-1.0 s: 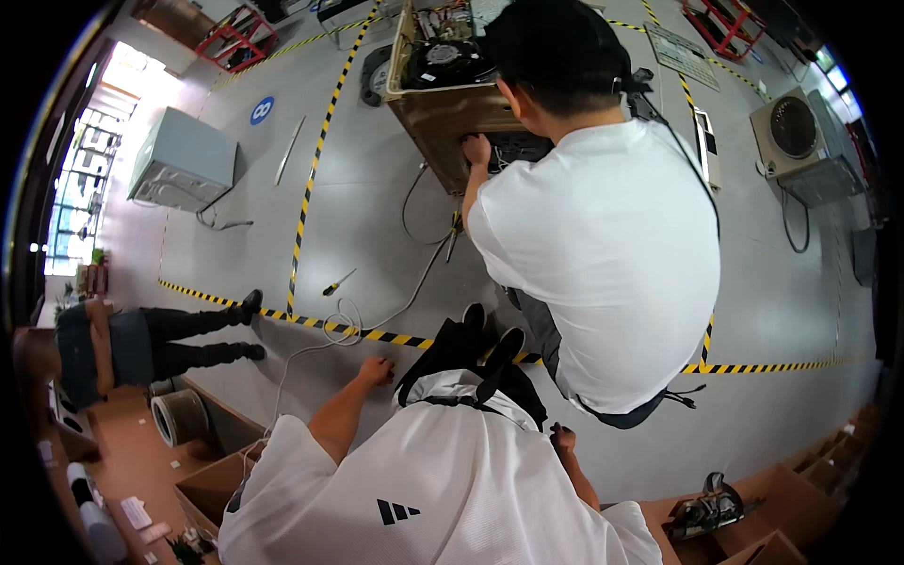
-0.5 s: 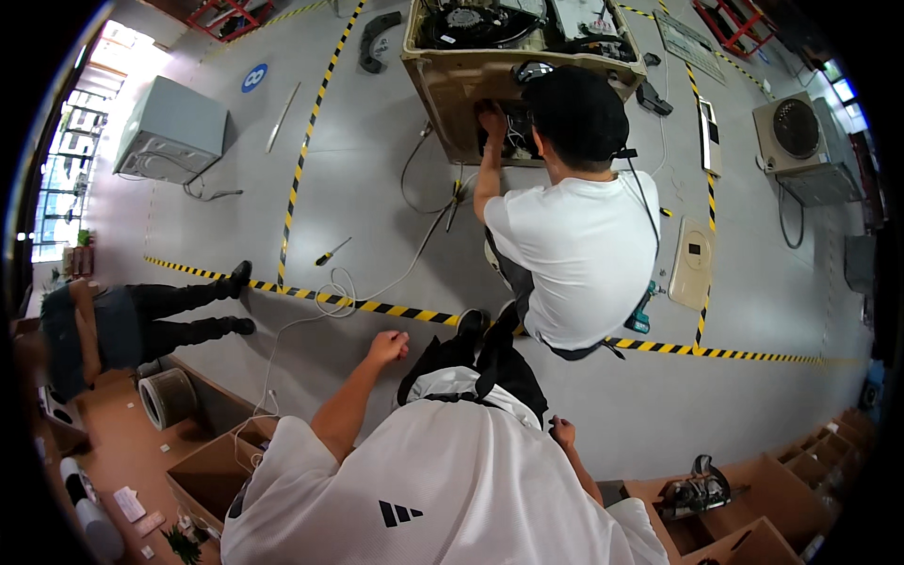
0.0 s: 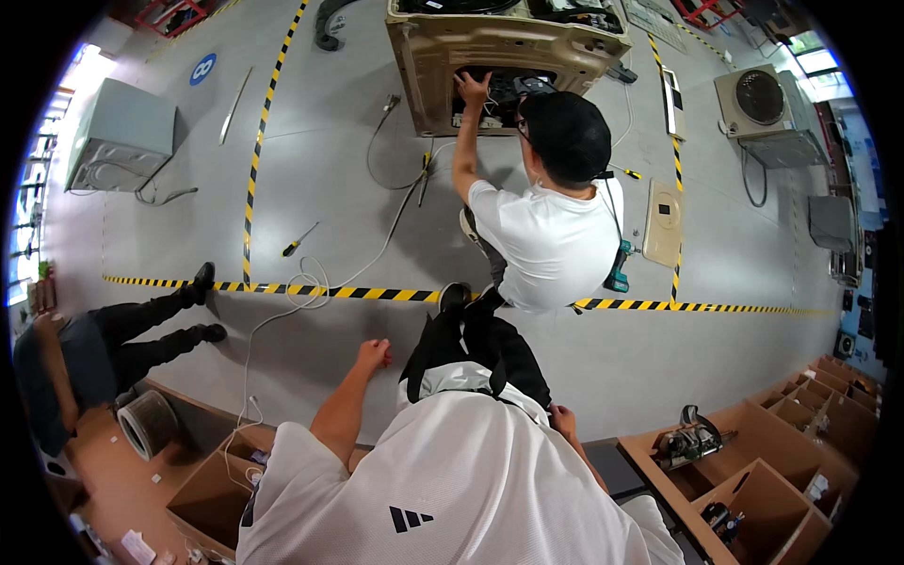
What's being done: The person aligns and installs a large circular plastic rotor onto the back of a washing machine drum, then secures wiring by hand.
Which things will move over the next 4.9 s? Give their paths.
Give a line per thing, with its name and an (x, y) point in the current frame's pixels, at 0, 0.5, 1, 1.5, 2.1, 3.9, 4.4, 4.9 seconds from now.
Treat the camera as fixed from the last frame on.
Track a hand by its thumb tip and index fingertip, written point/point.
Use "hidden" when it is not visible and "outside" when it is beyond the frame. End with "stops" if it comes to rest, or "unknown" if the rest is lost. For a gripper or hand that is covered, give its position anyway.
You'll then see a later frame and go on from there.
left hand: (387, 340)/(390, 348) (400, 315)/(403, 323) (405, 340)/(408, 348) (392, 334)/(396, 340) (397, 340)/(400, 347) (395, 342)/(399, 347) (397, 344)/(401, 349) (399, 346)/(403, 353)
right hand: (553, 402)/(548, 409) (567, 378)/(560, 383) (568, 388)/(562, 393) (557, 368)/(552, 374) (567, 371)/(561, 377) (559, 373)/(552, 378) stops

